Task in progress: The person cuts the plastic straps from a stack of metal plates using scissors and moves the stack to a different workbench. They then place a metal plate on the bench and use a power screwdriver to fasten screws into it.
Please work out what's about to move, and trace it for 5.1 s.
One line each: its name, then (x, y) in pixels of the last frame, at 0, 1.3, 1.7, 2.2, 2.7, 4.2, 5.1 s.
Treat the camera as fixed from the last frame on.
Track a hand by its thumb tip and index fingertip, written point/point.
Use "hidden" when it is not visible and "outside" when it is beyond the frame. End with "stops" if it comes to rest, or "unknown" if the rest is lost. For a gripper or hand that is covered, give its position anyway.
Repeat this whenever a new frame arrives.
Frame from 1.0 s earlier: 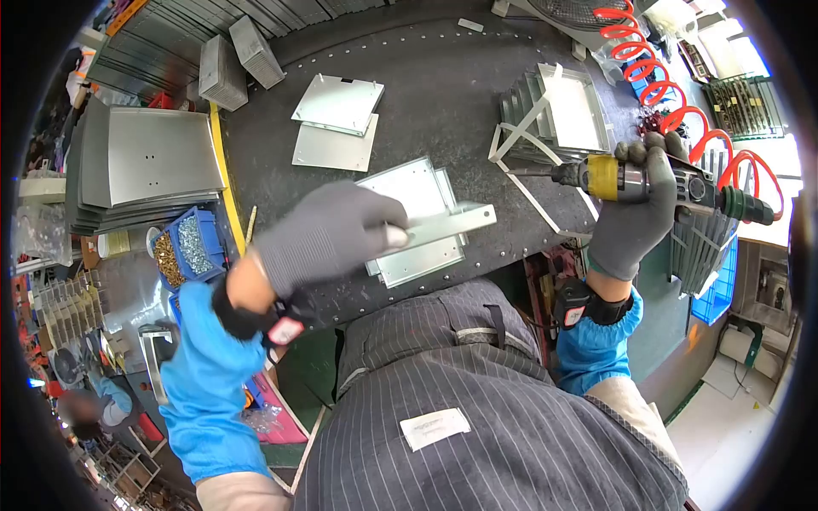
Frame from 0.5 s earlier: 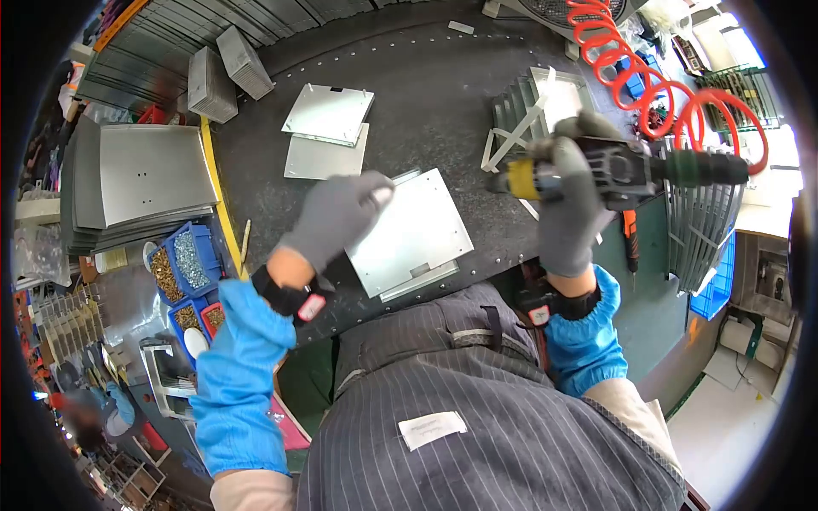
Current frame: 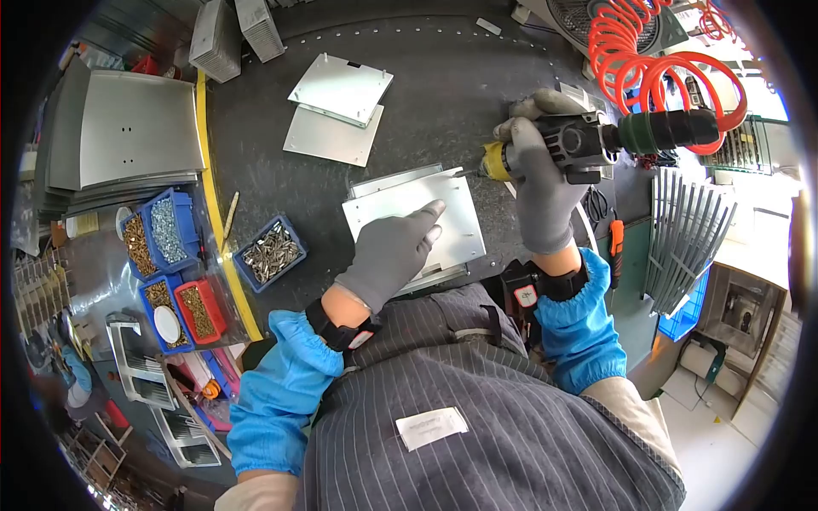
pneumatic screwdriver with yellow collar and red coiled hose: (582, 143) (547, 142) (543, 137) (624, 239) (624, 278) (605, 279) (608, 234)
left hand: (436, 233)/(441, 203) (429, 232)/(440, 204) (421, 233)/(439, 205) (405, 223)/(432, 215) (432, 242)/(447, 241) (438, 227)/(451, 229) (451, 244)/(461, 241)
right hand: (517, 128)/(539, 99) (486, 133)/(503, 106) (484, 133)/(504, 102) (592, 215)/(627, 157) (591, 256)/(628, 205) (569, 252)/(596, 222) (587, 212)/(600, 184)

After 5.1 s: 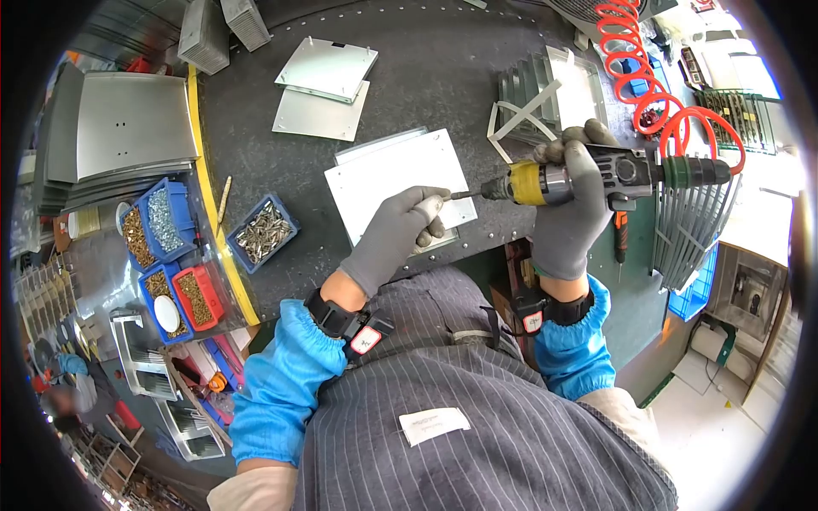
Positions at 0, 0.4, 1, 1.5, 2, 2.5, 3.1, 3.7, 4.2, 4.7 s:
pneumatic screwdriver with yellow collar and red coiled hose: (601, 176) (613, 194) (585, 239) (566, 233) (608, 193) (481, 162) (351, 102) (331, 106) (333, 105) (306, 118)
handful of silver screws: hidden hidden hidden hidden (394, 228) (350, 247) hidden hidden hidden hidden
left hand: (434, 203)/(447, 201) (435, 204)/(448, 196) (414, 189)/(427, 174) (408, 194)/(425, 172) (391, 203)/(415, 189) (334, 216)/(363, 205) (352, 208)/(378, 195) (371, 197)/(391, 182) stops
right hand: (575, 153)/(587, 125) (592, 167)/(603, 136) (521, 209)/(549, 180) (502, 204)/(527, 174) (569, 170)/(597, 97) (421, 148)/(429, 64) (294, 124)/(301, 70) (283, 131)/(281, 81) (289, 127)/(283, 80) (263, 146)/(256, 110)

